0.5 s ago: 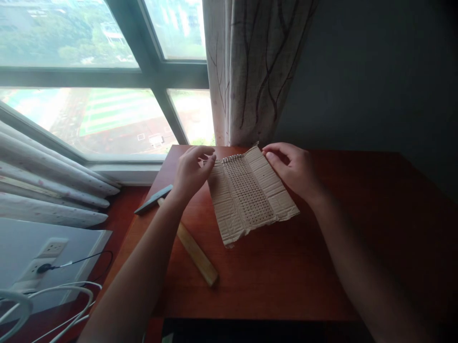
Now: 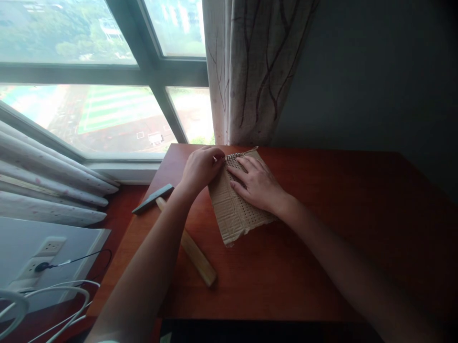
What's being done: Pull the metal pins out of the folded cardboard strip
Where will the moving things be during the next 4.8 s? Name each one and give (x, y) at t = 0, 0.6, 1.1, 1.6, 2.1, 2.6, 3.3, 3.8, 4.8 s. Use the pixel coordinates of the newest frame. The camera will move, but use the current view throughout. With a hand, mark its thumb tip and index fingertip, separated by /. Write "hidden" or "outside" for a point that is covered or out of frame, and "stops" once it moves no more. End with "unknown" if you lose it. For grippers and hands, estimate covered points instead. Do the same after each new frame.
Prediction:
metal pin: (223, 160) (203, 133) (192, 194) (191, 198) hidden hidden hidden hidden (190, 203)
metal pin: hidden hidden hidden hidden hidden (224, 155) (189, 198) (187, 197) (188, 202)
left hand: (220, 160)/(225, 159) (195, 130)/(197, 130) (190, 195)/(191, 190) (190, 196)/(190, 195) (194, 174)/(194, 169) (222, 146)/(220, 150) (190, 199)/(188, 199) (188, 193)/(185, 195) (192, 170)/(191, 169)

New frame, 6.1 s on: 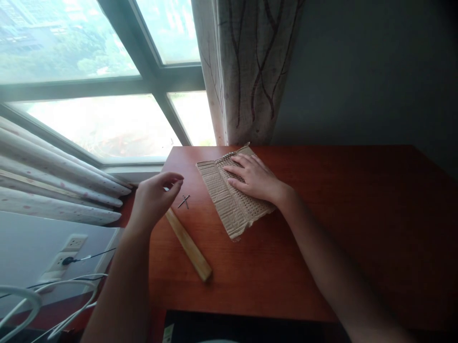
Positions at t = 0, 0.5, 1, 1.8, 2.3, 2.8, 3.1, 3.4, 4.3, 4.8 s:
metal pin: (181, 181) (186, 195) (181, 208) stops
metal pin: hidden hidden hidden hidden (226, 155) (222, 154) (220, 147) (193, 171) (175, 208) (176, 209)
left hand: (181, 183)/(181, 181) (186, 194)/(185, 194) (180, 187)/(179, 187) (203, 165)/(203, 164) (222, 156)/(224, 157) (219, 152)/(221, 154) (214, 141)/(218, 142) (192, 165)/(193, 164) (177, 193)/(175, 191) (208, 163)/(211, 162)

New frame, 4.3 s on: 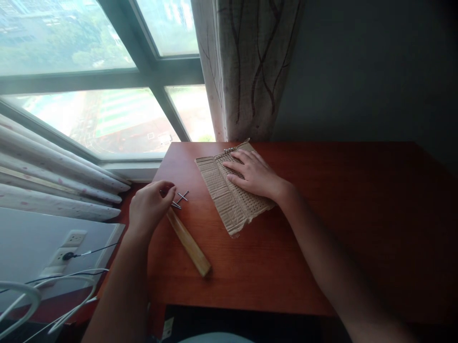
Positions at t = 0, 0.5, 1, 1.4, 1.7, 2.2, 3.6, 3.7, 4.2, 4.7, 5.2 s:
metal pin: hidden hidden (224, 149) (209, 135) (179, 194) (177, 199) (176, 201) (176, 201) (175, 207) stops
metal pin: hidden hidden hidden hidden hidden hidden hidden hidden hidden (228, 152) (197, 150)
left hand: (176, 189)/(174, 188) (207, 159)/(210, 158) (222, 149)/(225, 151) (201, 132)/(202, 134) (180, 190)/(176, 191) (175, 196)/(174, 197) (176, 193)/(174, 194) (176, 193)/(174, 194) (182, 175)/(181, 177) (224, 151)/(226, 151) (189, 147)/(187, 148)

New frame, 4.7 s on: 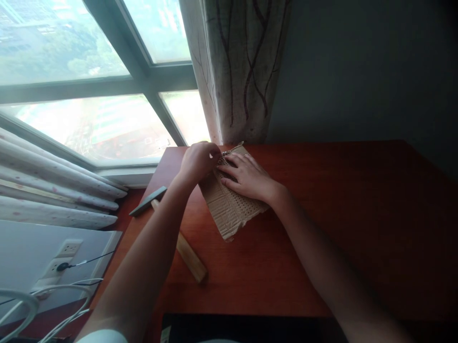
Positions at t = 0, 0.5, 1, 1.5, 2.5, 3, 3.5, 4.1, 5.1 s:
metal pin: (221, 156) (189, 156) (172, 206) (171, 210) (171, 210) (171, 210) (171, 210) hidden hidden
metal pin: hidden hidden hidden hidden (200, 143) (171, 203) (175, 205) hidden hidden
metal pin: hidden hidden hidden hidden hidden hidden hidden (227, 151) (173, 201)
left hand: (218, 156)/(220, 155) (182, 153)/(180, 154) (169, 203)/(167, 205) (171, 186)/(170, 187) (191, 138)/(192, 140) (169, 201)/(168, 200) (176, 177)/(176, 176) (230, 147)/(228, 139) (170, 201)/(169, 200)

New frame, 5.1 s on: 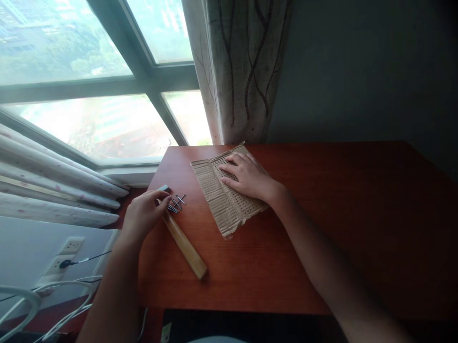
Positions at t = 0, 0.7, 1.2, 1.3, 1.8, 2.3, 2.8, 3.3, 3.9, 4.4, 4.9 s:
perforated cardboard sheet: (229, 191) (229, 191) (236, 184) (237, 182) (234, 175) (231, 171) (228, 173) (228, 173) (206, 163) (185, 162) (185, 162)
left hand: (171, 199)/(170, 199) (191, 194)/(191, 193) (204, 186)/(207, 198) (206, 186)/(208, 198) (209, 182)/(207, 187) (205, 177)/(206, 182) (202, 180)/(202, 187) (206, 177)/(207, 173) (218, 172)/(223, 165) (236, 180)/(244, 174) (274, 194)/(275, 203)
right hand: (222, 179)/(219, 167) (222, 179)/(220, 166) (242, 161)/(240, 145) (249, 160)/(249, 144) (254, 152)/(253, 141) (259, 151)/(252, 146) (255, 156)/(250, 148) (254, 155)/(251, 146) (267, 149)/(268, 140) (260, 183)/(258, 181) (264, 185)/(256, 193)

